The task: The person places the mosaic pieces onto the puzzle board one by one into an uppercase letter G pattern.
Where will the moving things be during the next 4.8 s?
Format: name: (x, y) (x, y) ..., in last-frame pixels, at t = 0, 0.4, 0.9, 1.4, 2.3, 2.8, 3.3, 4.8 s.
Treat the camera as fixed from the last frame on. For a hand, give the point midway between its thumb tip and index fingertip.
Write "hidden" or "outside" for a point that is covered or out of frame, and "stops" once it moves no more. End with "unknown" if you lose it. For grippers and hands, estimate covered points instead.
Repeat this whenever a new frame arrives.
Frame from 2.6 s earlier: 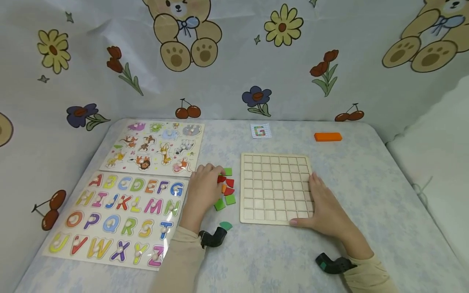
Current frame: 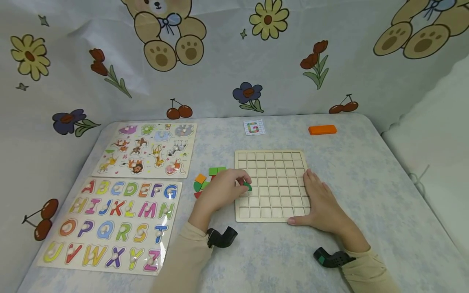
dark green quarter-circle tile: (248, 186) (265, 171) (277, 165) stops
orange square tile: (200, 178) (200, 178) (200, 178) (200, 178) (200, 178) (200, 178) hidden (218, 165)
left hand: (253, 188) (270, 172) (282, 165) (285, 162) (284, 164) (274, 164) (228, 167) (222, 166)

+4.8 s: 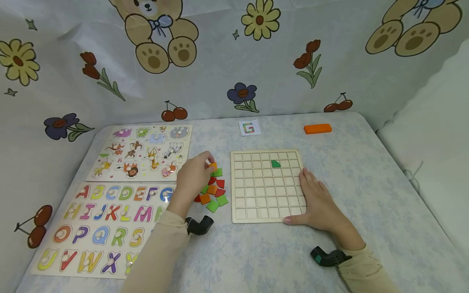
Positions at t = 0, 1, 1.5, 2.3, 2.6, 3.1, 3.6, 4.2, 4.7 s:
orange square tile: (213, 166) (265, 163) stops
light green square tile: (218, 173) (218, 173) (218, 173) (218, 173) (218, 173) (218, 173) (217, 172) (223, 165) (253, 161)
left hand: (217, 167) (270, 162) (272, 163) (269, 164) (246, 161) (219, 172) (221, 173) (226, 166) (255, 162)

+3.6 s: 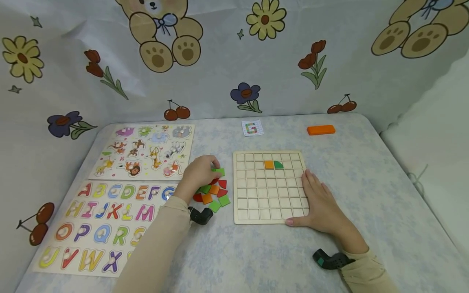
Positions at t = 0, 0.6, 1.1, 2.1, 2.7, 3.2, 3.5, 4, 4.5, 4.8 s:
light green square tile: (220, 172) (226, 165) (256, 161) (260, 164) stops
dark green quarter-circle tile: (196, 189) (196, 189) (196, 189) (196, 189) (196, 189) (196, 189) (196, 189) (195, 186) (200, 181) (201, 180)
left hand: (223, 173) (229, 166) (258, 163) (264, 165) (265, 166) (239, 169) (201, 183) (197, 190) (200, 183) (204, 184)

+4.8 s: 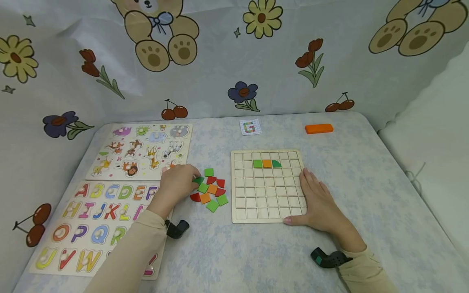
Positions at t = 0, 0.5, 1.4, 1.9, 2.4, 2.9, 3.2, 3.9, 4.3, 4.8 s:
dark green quarter-circle tile: (199, 180) (200, 178) (245, 162) (249, 163) stops
light green square tile: (209, 173) (209, 173) (209, 173) (209, 173) (209, 173) (209, 173) (209, 173) (211, 168) (234, 168) (247, 171)
left hand: (202, 184) (202, 181) (247, 164) (252, 165) (252, 167) (228, 161) (210, 169) (212, 170) (235, 169) (250, 172)

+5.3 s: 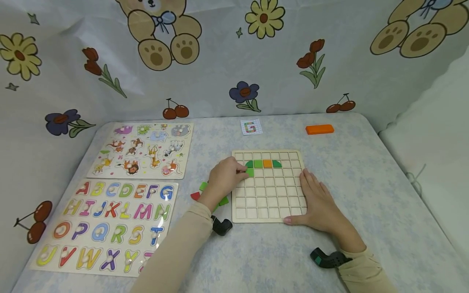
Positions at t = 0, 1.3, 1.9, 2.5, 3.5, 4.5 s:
orange square tile: (214, 189) (214, 189) (215, 190) (235, 175) (251, 181) (250, 181)
left hand: (252, 174) (218, 193) (217, 194) (239, 177) (253, 184) (208, 184)

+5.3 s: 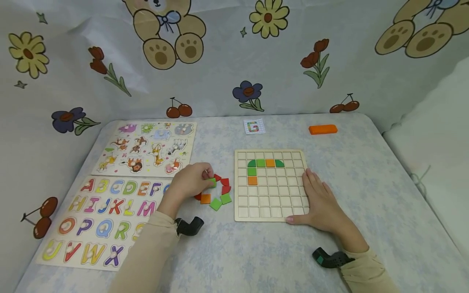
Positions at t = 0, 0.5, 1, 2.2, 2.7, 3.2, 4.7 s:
light green square tile: (212, 182) (247, 186) (253, 190) stops
red quarter-circle tile: (217, 177) (217, 177) (217, 177) (215, 178) (214, 173) (216, 172) (254, 200)
left hand: (216, 183) (251, 188) (258, 190) (220, 181) (220, 175) (222, 175) (260, 203)

